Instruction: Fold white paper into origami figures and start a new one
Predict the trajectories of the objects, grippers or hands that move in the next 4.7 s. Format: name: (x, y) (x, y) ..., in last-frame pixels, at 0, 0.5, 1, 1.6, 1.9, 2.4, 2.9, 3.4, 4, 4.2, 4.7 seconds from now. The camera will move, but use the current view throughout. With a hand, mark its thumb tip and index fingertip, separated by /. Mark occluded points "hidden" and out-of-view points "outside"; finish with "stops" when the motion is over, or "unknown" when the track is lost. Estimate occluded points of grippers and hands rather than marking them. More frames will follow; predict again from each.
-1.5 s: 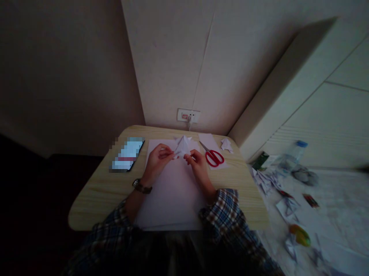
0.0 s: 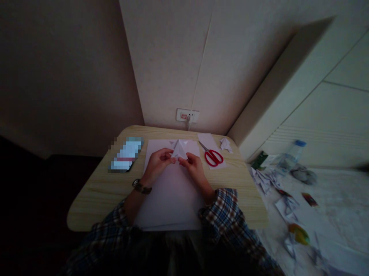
white folded origami figure: (179, 150) (179, 149) (178, 152) (176, 153) (176, 154) (177, 154) (179, 152) (179, 166) (186, 180) (184, 178) (183, 179)
left hand: (179, 158)/(174, 153) (178, 156)/(174, 153) (172, 152)/(171, 148) (171, 151)/(172, 143) (173, 152)/(175, 147) (175, 157)/(175, 147) (175, 156)/(176, 146) (172, 174)/(176, 157) (176, 190)/(188, 169) stops
right hand: (178, 157)/(180, 162) (180, 155)/(180, 162) (185, 154)/(190, 147) (180, 158)/(180, 154) (180, 158)/(180, 153) (179, 160)/(180, 155) (183, 157)/(186, 158) (181, 176)/(180, 174) (185, 190)/(184, 192) (183, 187)/(184, 192) (183, 186)/(183, 191)

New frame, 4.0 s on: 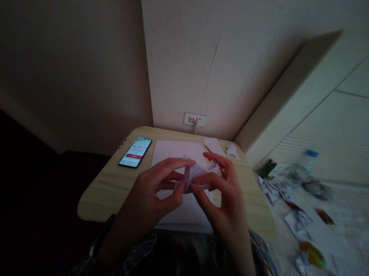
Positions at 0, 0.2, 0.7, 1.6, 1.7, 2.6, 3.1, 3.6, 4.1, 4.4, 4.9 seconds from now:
left hand: (183, 184)/(196, 165) (183, 184)/(195, 164) (183, 182)/(195, 164) (186, 183)/(198, 168) (186, 183)/(199, 169) (187, 187)/(201, 171) (187, 186)/(200, 171) (188, 185)/(199, 171) (190, 185)/(203, 172) (190, 183)/(201, 172) (191, 183)/(200, 171)
right hand: (192, 184)/(191, 187) (190, 182)/(191, 186) (189, 182)/(190, 186) (194, 182)/(195, 186) (195, 184)/(195, 185) (197, 185)/(200, 188) (196, 185)/(198, 187) (197, 186)/(199, 186) (200, 187)/(201, 189) (198, 185)/(199, 185) (198, 184)/(200, 187)

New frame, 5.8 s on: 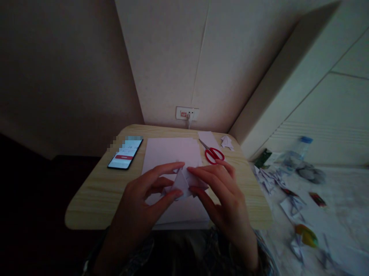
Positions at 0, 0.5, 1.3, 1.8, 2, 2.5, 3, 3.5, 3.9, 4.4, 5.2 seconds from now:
white folded origami figure: (186, 182) (184, 182) (186, 189) (186, 191) (188, 212) (187, 214) (179, 226) (178, 230) (175, 228) (177, 230) (180, 211)
left hand: (181, 187)/(182, 166) (182, 189)/(182, 163) (181, 188)/(186, 166) (180, 191)/(185, 168) (176, 198)/(188, 175) (183, 210)/(191, 182) (183, 223)/(192, 201) (181, 238)/(191, 208) (173, 243)/(189, 205) (179, 228)/(184, 204) (186, 210)/(188, 195)
right hand: (194, 186)/(188, 171) (196, 185)/(186, 172) (202, 189)/(189, 179) (206, 193)/(194, 180) (207, 199)/(193, 182) (196, 199)/(189, 196) (192, 212)/(191, 215) (192, 223)/(193, 231) (193, 240)/(188, 247) (195, 227)/(192, 234) (190, 204)/(195, 214)

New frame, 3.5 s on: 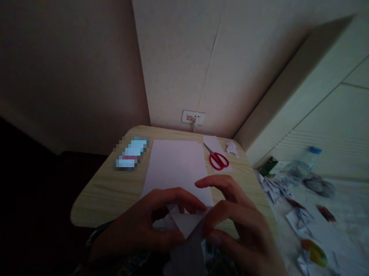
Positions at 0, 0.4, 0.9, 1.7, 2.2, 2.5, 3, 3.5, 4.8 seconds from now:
white folded origami figure: (187, 236) (185, 234) (187, 236) (187, 216) (195, 224) (195, 234) (193, 237) (191, 216) (190, 184)
left hand: (190, 245)/(199, 214) (184, 250)/(197, 211) (189, 234)/(193, 209) (193, 216)/(195, 200) (195, 220)/(194, 200) (191, 221)/(191, 203) (196, 224)/(194, 206) (191, 210)/(188, 195) (186, 192)/(184, 164)
right hand: (202, 230)/(202, 239) (205, 248)/(198, 255) (206, 234)/(201, 241) (198, 210)/(202, 221) (203, 220)/(199, 200) (215, 224)/(204, 219) (206, 226)/(197, 219) (200, 205)/(199, 184) (197, 183)/(202, 187)

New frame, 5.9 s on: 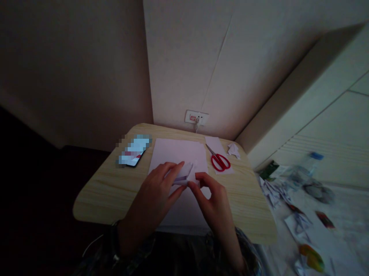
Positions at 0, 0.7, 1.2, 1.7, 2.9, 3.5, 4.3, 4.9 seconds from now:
white folded origami figure: (186, 175) (187, 178) (187, 182) (187, 181) (173, 187) (173, 186) (194, 184) (190, 184)
left hand: (182, 182)/(186, 164) (180, 183)/(187, 165) (180, 187)/(192, 169) (183, 187)/(190, 165) unknown
right hand: (189, 182)/(190, 180) (187, 181)/(185, 189) (189, 181)/(186, 193) (189, 186)/(192, 197) (186, 190)/(181, 208) (189, 190)/(187, 211) (201, 194)/(198, 195) (196, 194)/(195, 195)

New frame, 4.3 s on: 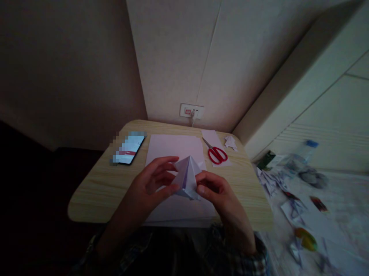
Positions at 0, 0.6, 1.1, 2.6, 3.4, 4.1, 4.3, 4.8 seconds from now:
white folded origami figure: (188, 178) (184, 179) (184, 178) (186, 173) (184, 174) (181, 176) (181, 177) (190, 189)
left hand: (182, 183)/(177, 160) (185, 184)/(178, 161) (185, 186)/(179, 163) (182, 183)/(176, 171) (179, 180)/(174, 156) (178, 181)/(175, 161) (178, 182)/(178, 164) (186, 192)/(192, 175)
right hand: (195, 188)/(193, 189) (190, 188)/(190, 189) (189, 188)/(190, 190) (186, 183)/(191, 191) (191, 186)/(186, 169) (189, 185)/(185, 167) (191, 187)/(185, 169) (193, 184)/(195, 186)

